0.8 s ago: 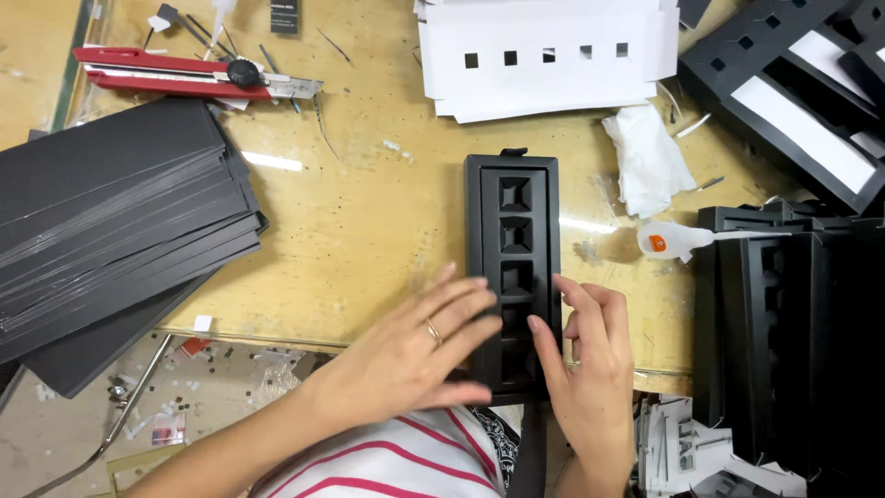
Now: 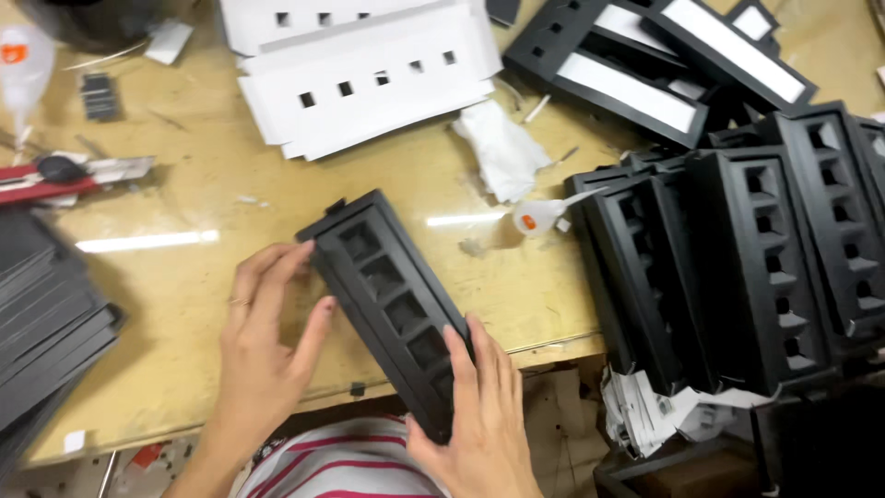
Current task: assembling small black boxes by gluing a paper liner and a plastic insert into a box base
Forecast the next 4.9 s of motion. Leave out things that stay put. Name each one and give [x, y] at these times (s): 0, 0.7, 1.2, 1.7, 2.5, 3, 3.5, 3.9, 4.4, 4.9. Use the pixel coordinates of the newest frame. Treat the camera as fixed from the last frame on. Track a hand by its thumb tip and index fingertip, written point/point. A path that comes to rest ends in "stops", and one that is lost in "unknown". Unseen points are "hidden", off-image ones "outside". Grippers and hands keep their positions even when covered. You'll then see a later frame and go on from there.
black box with five-slot insert: [397, 313] [834, 257] [833, 240] [832, 222] [832, 222] [832, 222] [832, 222] hidden hidden hidden
white paper liner with five square holes: [380, 82] [380, 82] [380, 82] [380, 82] [372, 97] [368, 82] [374, 218] [348, 275] [317, 276] [362, 300]
left hand: [328, 297]/[310, 245] [290, 304]/[297, 276] [233, 289]/[240, 266] [376, 208]/[385, 191] [511, 92]/[516, 15] [367, 143]/[391, 88] [357, 279]/[383, 257] [251, 327]/[188, 300] [206, 377]/[161, 342] [226, 309]/[258, 285]
right hand: [414, 417]/[452, 328] [759, 345]/[846, 304] [528, 228]/[592, 176] [524, 211]/[571, 166] [529, 219]/[560, 174] [529, 219]/[560, 175] [525, 219]/[564, 172] [524, 221]/[561, 182] [527, 222]/[558, 186] [521, 224]/[551, 184]

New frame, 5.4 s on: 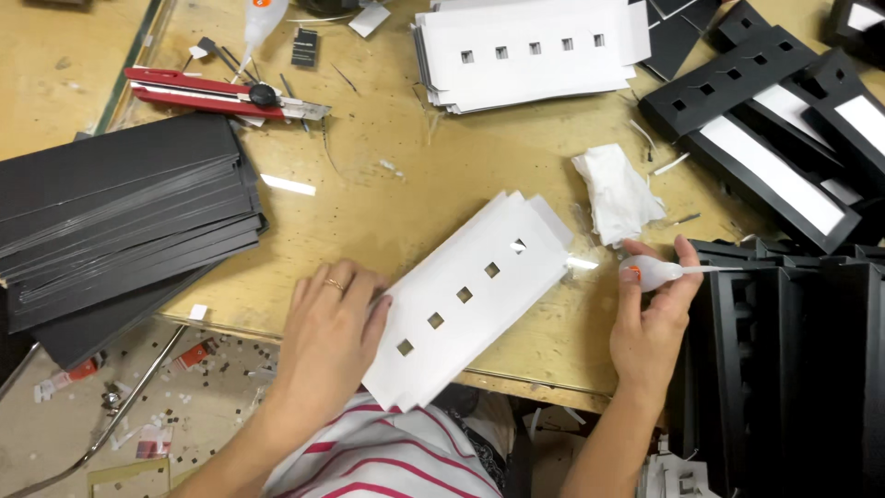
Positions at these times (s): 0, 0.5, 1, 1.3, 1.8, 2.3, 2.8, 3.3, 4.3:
small glue bottle with long nozzle: [650, 273] [657, 272] [644, 338] [589, 333] [613, 396] [508, 382] [492, 370] [529, 389] [592, 400]
white paper liner with five square holes: [465, 296] [484, 303] [500, 316] [492, 311] [516, 289] [504, 270] [492, 271] [496, 272] [509, 267]
left hand: [385, 302]/[382, 291] [391, 327]/[365, 294] [395, 347]/[353, 290] [372, 356]/[340, 281] [423, 270]/[440, 260] [423, 265]/[439, 253] stops
right hand: [632, 271]/[678, 241] [639, 272]/[678, 243] [625, 329]/[675, 302] [573, 331]/[614, 302] [597, 395]/[630, 403] [509, 359]/[510, 357] [492, 343]/[495, 344] [533, 364]/[533, 364] [602, 376]/[599, 376]

